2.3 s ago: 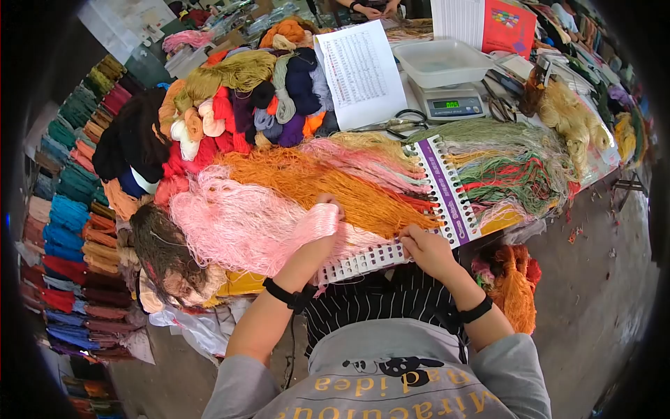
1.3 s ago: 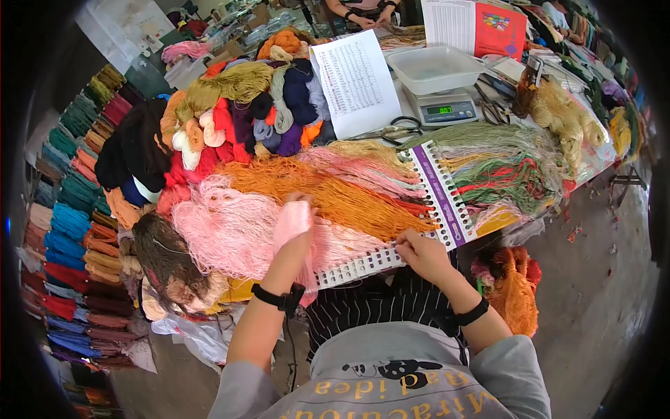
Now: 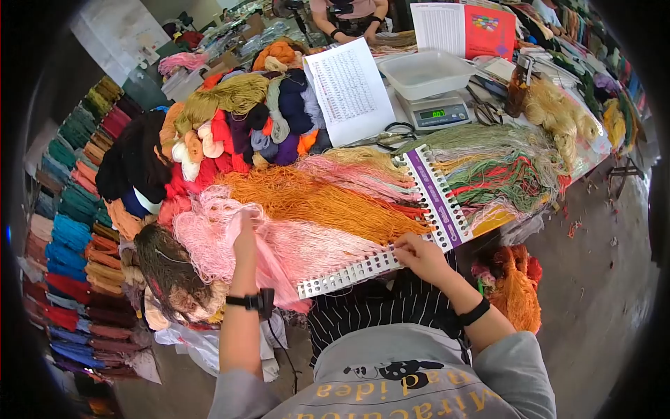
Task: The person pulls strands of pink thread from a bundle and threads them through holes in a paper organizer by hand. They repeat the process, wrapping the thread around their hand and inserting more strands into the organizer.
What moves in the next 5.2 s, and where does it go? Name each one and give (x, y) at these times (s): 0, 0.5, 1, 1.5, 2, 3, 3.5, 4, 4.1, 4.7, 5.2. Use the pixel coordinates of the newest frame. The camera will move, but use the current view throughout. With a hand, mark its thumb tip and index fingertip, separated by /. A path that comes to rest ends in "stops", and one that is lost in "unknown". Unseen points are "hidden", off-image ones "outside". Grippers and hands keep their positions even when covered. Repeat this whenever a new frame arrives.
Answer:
pink thread bundle: (262, 241) (347, 280) (336, 281) (334, 282) (332, 281) (338, 285) (351, 285) (318, 276) (308, 278) (221, 310) (344, 276)
small bunch of pink strands: hidden hidden (367, 278) (367, 281) (364, 283) (384, 268) (372, 273) (360, 285) (372, 281) (469, 265) (409, 247)
left hand: (251, 211)/(262, 217) (356, 259)/(385, 256) (333, 250)/(367, 250) (329, 249)/(364, 251) (332, 251)/(365, 252) (338, 250)/(378, 257) (351, 256)/(389, 257) (326, 252)/(358, 259) (319, 257)/(348, 270) (172, 288)/(179, 273) (381, 246)/(394, 248)
right hand: (401, 251)/(402, 247) (373, 282)/(370, 279) (390, 272)/(389, 283) (390, 273)/(389, 286) (382, 284)/(382, 292) (420, 243)/(407, 256) (377, 281)/(376, 282) (383, 293)/(383, 293) (402, 278)/(400, 277) (599, 212)/(594, 208) (413, 243)/(415, 237)

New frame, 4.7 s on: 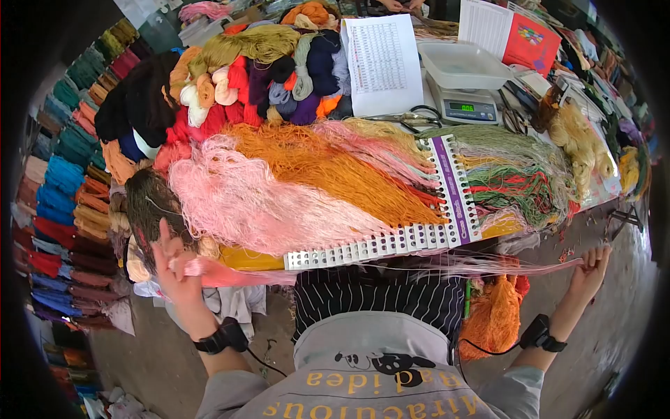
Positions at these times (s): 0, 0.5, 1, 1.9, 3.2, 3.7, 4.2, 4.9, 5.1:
pink thread bundle: (209, 272) (350, 254) (361, 240) (362, 230) (338, 252) (354, 228) (243, 196) (371, 269) (364, 264)
small bunch of pink strands: (471, 266) (421, 236) (415, 234) (412, 235) (384, 224) (395, 220) (329, 200) hidden hidden
left hand: (158, 243)/(168, 226) (396, 229)/(406, 234) (415, 239)/(412, 237) (413, 231)/(411, 240) (359, 208)/(364, 211) (388, 225)/(392, 240) (223, 150)/(230, 155) (382, 231)/(413, 241) (365, 219)/(399, 224)
right hand: (604, 248)/(600, 243) (426, 232)/(428, 226) (425, 230)/(427, 230) (417, 233)/(422, 223) (417, 234)/(421, 227) (423, 233)/(423, 229) (423, 231)/(423, 230) (402, 264)/(397, 266) (416, 260)/(410, 267)

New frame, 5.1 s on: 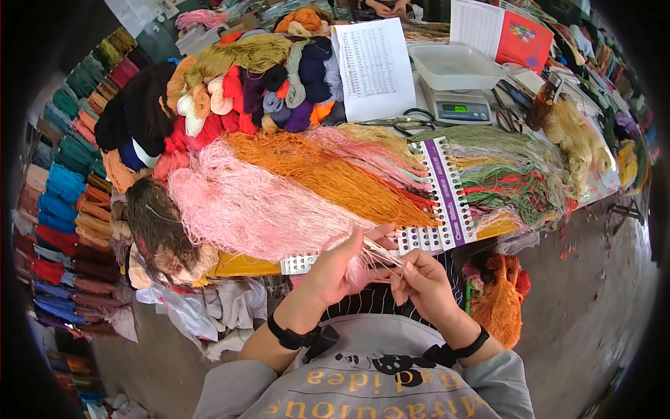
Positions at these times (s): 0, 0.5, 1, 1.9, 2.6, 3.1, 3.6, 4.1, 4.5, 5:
pink thread bundle: (355, 267) (346, 263) (344, 263) (347, 262) (359, 265) (329, 257) (221, 271) (318, 257) (351, 248) (359, 237)
small bunch of pink strands: (384, 257) (382, 261) (380, 265) (377, 274) (390, 255) (375, 272) (466, 263) (507, 254) (419, 236) (412, 235)
left hand: (354, 223)/(389, 227) (343, 217)/(377, 218) (342, 221)/(377, 222) (350, 222)/(388, 231) (373, 234)/(407, 240) (333, 221)/(369, 241) (161, 238)/(173, 226) (363, 227)/(379, 222) (411, 232)/(416, 242) (410, 233)/(414, 233)
right hand: (407, 262)/(401, 270) (410, 262)/(406, 272) (413, 261)/(408, 274) (396, 292)/(385, 306) (382, 266)/(382, 265) (392, 285)/(395, 289) (586, 238)/(581, 232) (472, 229)/(472, 221) (425, 230)/(425, 232) (423, 231)/(423, 230)

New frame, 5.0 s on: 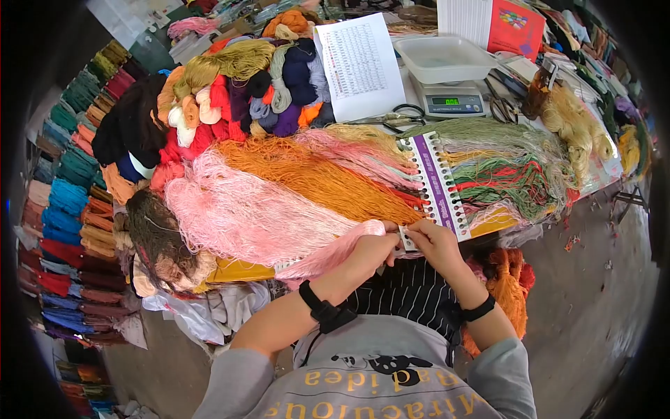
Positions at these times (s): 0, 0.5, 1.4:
pink thread bundle: (348, 240) (344, 235) (325, 261)
small bunch of pink strands: (402, 236) (393, 230) (370, 220)
left hand: (400, 234)/(404, 234) (387, 235)/(386, 240) (347, 211)/(360, 220)

